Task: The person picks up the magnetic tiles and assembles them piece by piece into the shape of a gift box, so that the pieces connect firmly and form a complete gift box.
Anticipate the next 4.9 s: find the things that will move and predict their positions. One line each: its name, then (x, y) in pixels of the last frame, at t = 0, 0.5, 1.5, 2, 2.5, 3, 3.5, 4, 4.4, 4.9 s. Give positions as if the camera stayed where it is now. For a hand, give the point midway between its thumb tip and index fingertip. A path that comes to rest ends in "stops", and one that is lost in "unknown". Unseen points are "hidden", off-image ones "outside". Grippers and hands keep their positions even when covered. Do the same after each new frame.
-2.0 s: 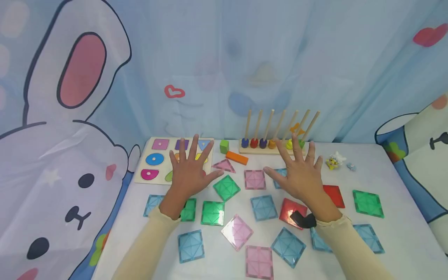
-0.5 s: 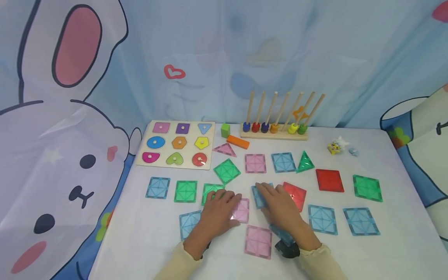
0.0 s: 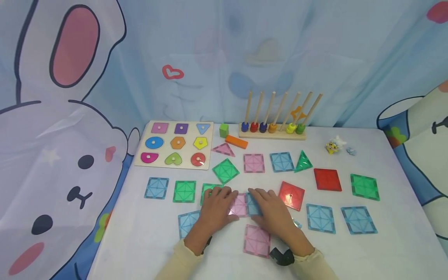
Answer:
red square magnetic tile: (291, 196) (288, 194) (275, 200) stops
green square magnetic tile: (185, 191) (185, 191) (188, 193) (188, 193) (189, 193) (189, 195) (199, 209) (220, 228) (213, 221) (211, 219)
pink square magnetic tile: (257, 241) (257, 241) (257, 241) (257, 241) (257, 241) (257, 241) (257, 241) (256, 241) (256, 240) (247, 236)
left hand: (244, 204) (240, 206) (240, 197) (237, 196) (199, 194) (199, 195) (211, 207) (231, 228) (223, 222) (218, 218)
right hand: (256, 203) (291, 191) (273, 199) (274, 200) (251, 206) (216, 212) (234, 212) (261, 231) (256, 239) (249, 240)

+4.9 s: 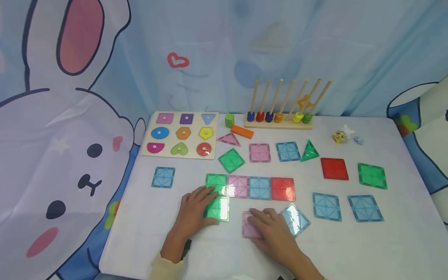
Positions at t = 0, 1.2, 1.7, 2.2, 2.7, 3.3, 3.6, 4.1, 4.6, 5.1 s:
pink square magnetic tile: (253, 225) (238, 209) stops
blue square magnetic tile: (294, 220) (294, 220) (294, 220) (281, 220) (262, 211) stops
blue square magnetic tile: (327, 207) (327, 207) (327, 207) (327, 207) (327, 207) (326, 209) (305, 222) (287, 213) (288, 216) (285, 217)
blue square magnetic tile: hidden (194, 207) (181, 203) stops
left hand: (225, 207) (206, 207) (224, 205) unknown
right hand: (255, 229) (228, 214) (265, 208) (283, 225) (265, 217) (330, 213) (310, 227) (291, 220) (291, 218) (268, 171)

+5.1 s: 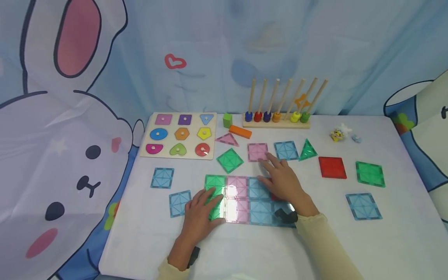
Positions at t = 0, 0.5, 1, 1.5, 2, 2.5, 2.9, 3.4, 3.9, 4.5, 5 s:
pink square magnetic tile: (258, 152) (259, 165) stops
green square magnetic tile: (230, 160) (230, 160) (230, 160) (232, 165) (236, 167) stops
blue square magnetic tile: (286, 151) (286, 151) (286, 151) (286, 151) (286, 151) (284, 154) (271, 175) (261, 240) stops
blue square magnetic tile: (180, 204) (180, 204) (180, 204) (180, 204) (180, 204) (180, 204) (180, 204) (180, 204) (180, 204) (180, 211) (234, 241)
right hand: (266, 171) (264, 182) (247, 178) (237, 179) (250, 169) (292, 157) (279, 178) (268, 245) stops

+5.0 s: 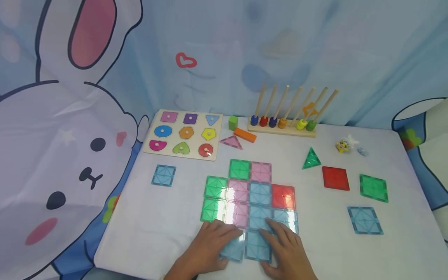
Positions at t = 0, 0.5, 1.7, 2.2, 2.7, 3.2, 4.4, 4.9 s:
red square magnetic tile: (283, 197) (283, 197) (277, 190) stops
green square magnetic tile: (216, 187) (216, 187) (216, 187) (216, 187) (216, 187) (216, 187) (217, 188) (227, 184)
green square magnetic tile: (213, 210) (213, 210) (213, 210) (213, 210) (213, 210) (213, 210) (215, 211) (224, 210)
blue square magnetic tile: (286, 220) (286, 220) (276, 218) stops
left hand: (240, 243) (252, 237) (258, 227) (259, 173) (263, 169) (264, 173) (216, 195) (233, 191)
right hand: (264, 248) (268, 240) (284, 202) stops

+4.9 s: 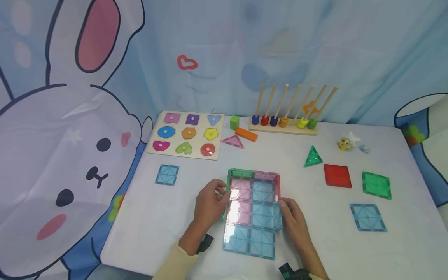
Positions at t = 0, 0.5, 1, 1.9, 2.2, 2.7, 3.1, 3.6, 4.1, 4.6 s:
blue square magnetic tile: (262, 243) (262, 243) (264, 241) (265, 227) (265, 227) (265, 227) (265, 227) (265, 227) (265, 227) hidden
blue square magnetic tile: (237, 238) (238, 238) (239, 237) (238, 224) stops
blue square magnetic tile: (368, 218) (368, 218) (368, 218) (368, 218) (355, 211) (266, 183) stops
red square magnetic tile: (337, 176) (337, 176) (337, 176) (337, 176) (337, 176) (337, 176) (337, 176) (336, 175) (330, 174) (265, 212)
left hand: (235, 189) (266, 248) (262, 245) (210, 203) (214, 205) (236, 211) stops
right hand: (287, 200) (287, 200) (286, 200) (380, 222) (366, 216) (276, 188) (274, 190) (334, 171) (335, 175) (268, 220)

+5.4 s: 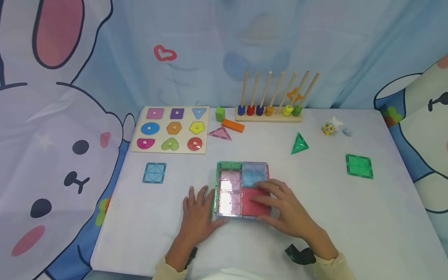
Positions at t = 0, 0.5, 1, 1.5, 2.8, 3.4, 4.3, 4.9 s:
green square magnetic tile: (360, 166) (358, 166) (315, 148) (229, 174) stops
blue square magnetic tile: (155, 173) (155, 173) (155, 173) (155, 173) (179, 172) (230, 201) stops
left hand: (227, 204) (227, 203) (227, 202) (226, 203) (188, 174) (236, 202) (228, 202) (228, 201)
right hand: (262, 208) (360, 167) (319, 152) (238, 178) (271, 203) (270, 203) (279, 192) (306, 145)

